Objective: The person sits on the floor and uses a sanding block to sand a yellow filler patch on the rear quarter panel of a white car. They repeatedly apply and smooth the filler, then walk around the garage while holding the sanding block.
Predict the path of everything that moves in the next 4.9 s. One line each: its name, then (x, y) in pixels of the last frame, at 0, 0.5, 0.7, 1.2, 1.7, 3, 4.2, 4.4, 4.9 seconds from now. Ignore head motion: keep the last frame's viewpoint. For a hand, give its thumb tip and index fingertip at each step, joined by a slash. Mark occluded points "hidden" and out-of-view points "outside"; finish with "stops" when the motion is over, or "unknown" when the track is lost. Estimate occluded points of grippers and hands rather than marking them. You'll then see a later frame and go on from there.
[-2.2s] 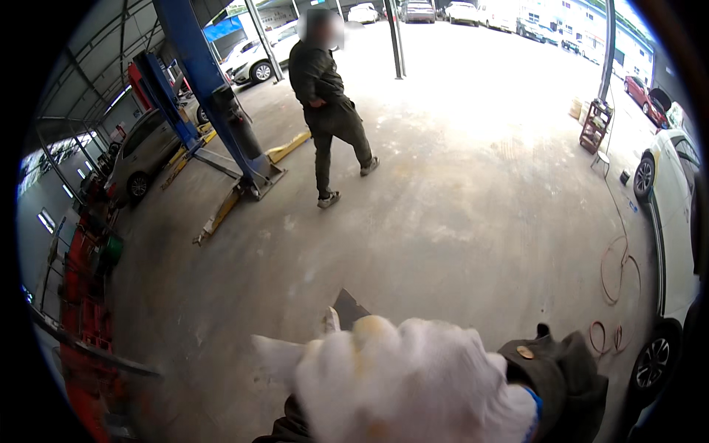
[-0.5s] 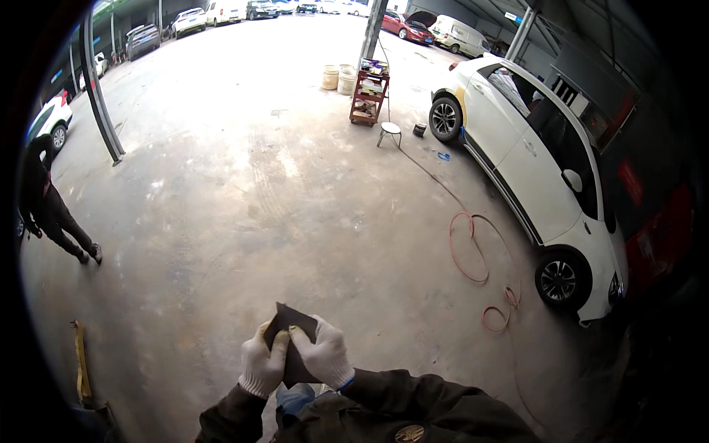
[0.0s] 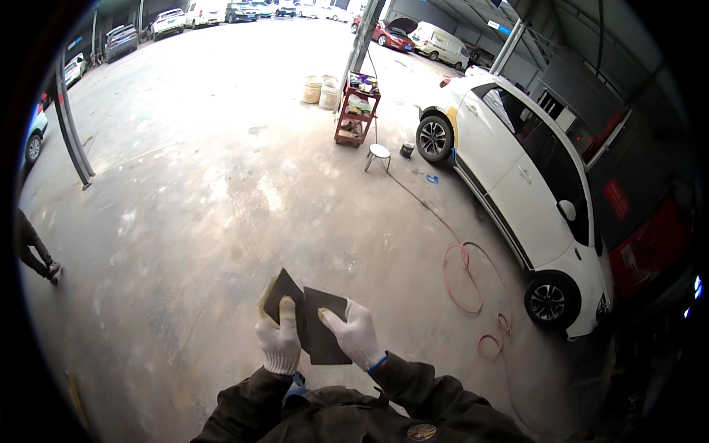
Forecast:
dark metal putty scraper: (284, 301) (287, 238) (303, 201) (333, 135) (349, 115) (301, 85) hidden hidden (290, 68)
dark metal putty scraper: (327, 327) (306, 226) (312, 183) (348, 150) (353, 100) (303, 75) hidden hidden (285, 65)
left hand: (291, 304)/(286, 294) (285, 220)/(306, 230) (300, 193)/(301, 190) (342, 137)/(336, 136) (355, 106)/(352, 109) (309, 82)/(300, 86) (283, 81)/(266, 91) (283, 79)/(267, 91) (298, 65)/(286, 75)
right hand: (323, 308)/(320, 302) (307, 214)/(304, 213) (314, 171)/(307, 173) (348, 141)/(348, 145) (354, 96)/(354, 98) (300, 71)/(296, 73) (270, 79)/(267, 84) (270, 74)/(268, 79) (282, 64)/(278, 68)

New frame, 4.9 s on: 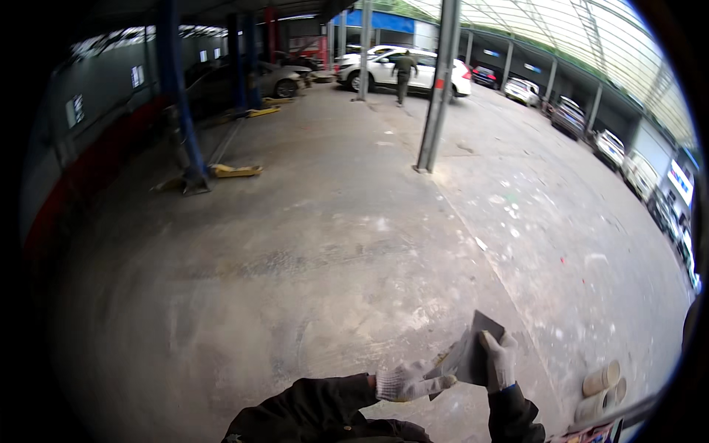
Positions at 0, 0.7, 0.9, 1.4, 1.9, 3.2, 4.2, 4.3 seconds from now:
dark metal putty scraper: (451, 364) (477, 389) (476, 388) (462, 353) (492, 387) (438, 408) (465, 373) (467, 371)
dark metal putty scraper: (480, 349) (501, 394) (499, 389) (484, 384) (491, 410) (480, 377) (470, 405) (470, 403)
left hand: (447, 381)/(447, 362) (472, 373)/(496, 374) (481, 379)/(492, 371) (466, 356)/(466, 342) (487, 400)/(491, 386) (466, 400)/(468, 384) (480, 360)/(479, 358) (480, 356)/(478, 354)
right hand: (472, 341)/(469, 337) (512, 377)/(501, 372) (511, 377)/(497, 371) (498, 373)/(489, 369) (508, 396)/(507, 390) (485, 373)/(487, 370) (468, 403)/(469, 399) (474, 400)/(474, 396)

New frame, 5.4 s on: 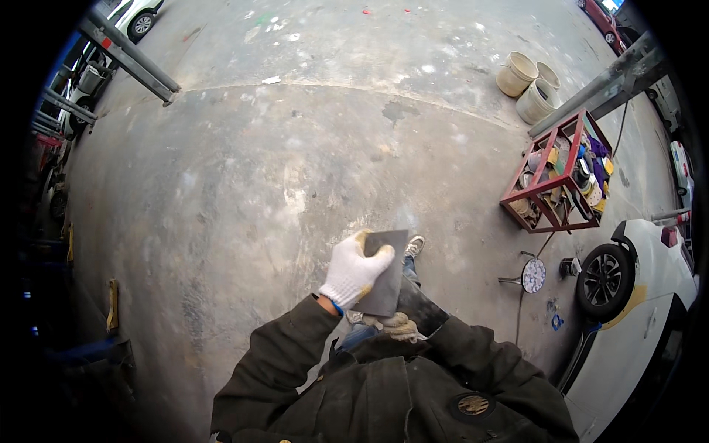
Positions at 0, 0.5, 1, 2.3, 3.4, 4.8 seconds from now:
dark metal putty scraper: (381, 272) (423, 124) (457, 72) outside outside outside
dark metal putty scraper: (417, 307) (475, 155) (491, 86) (496, 5) outside outside
left hand: (390, 248)/(383, 241) (423, 103)/(415, 107) (463, 56)/(453, 63) outside outside outside
right hand: (383, 289)/(370, 315) (453, 152)/(449, 173) (479, 78)/(476, 89) outside outside outside

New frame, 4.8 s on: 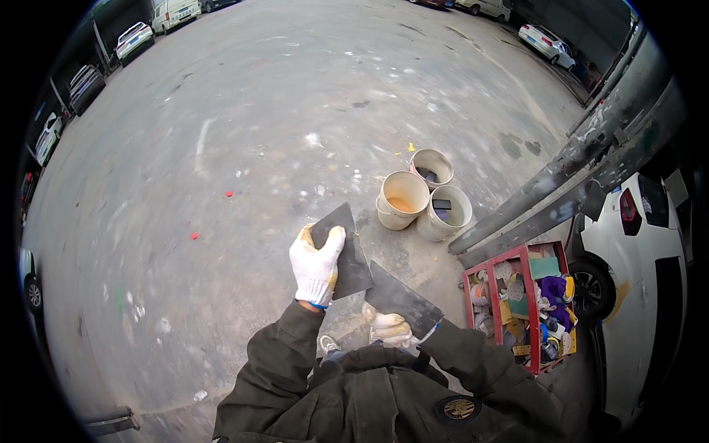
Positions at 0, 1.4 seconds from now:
dark metal putty scraper: (401, 301) (388, 287)
left hand: (341, 230)/(337, 228) (348, 259)/(324, 238)
right hand: (384, 300)/(379, 320) (395, 274)/(396, 271)

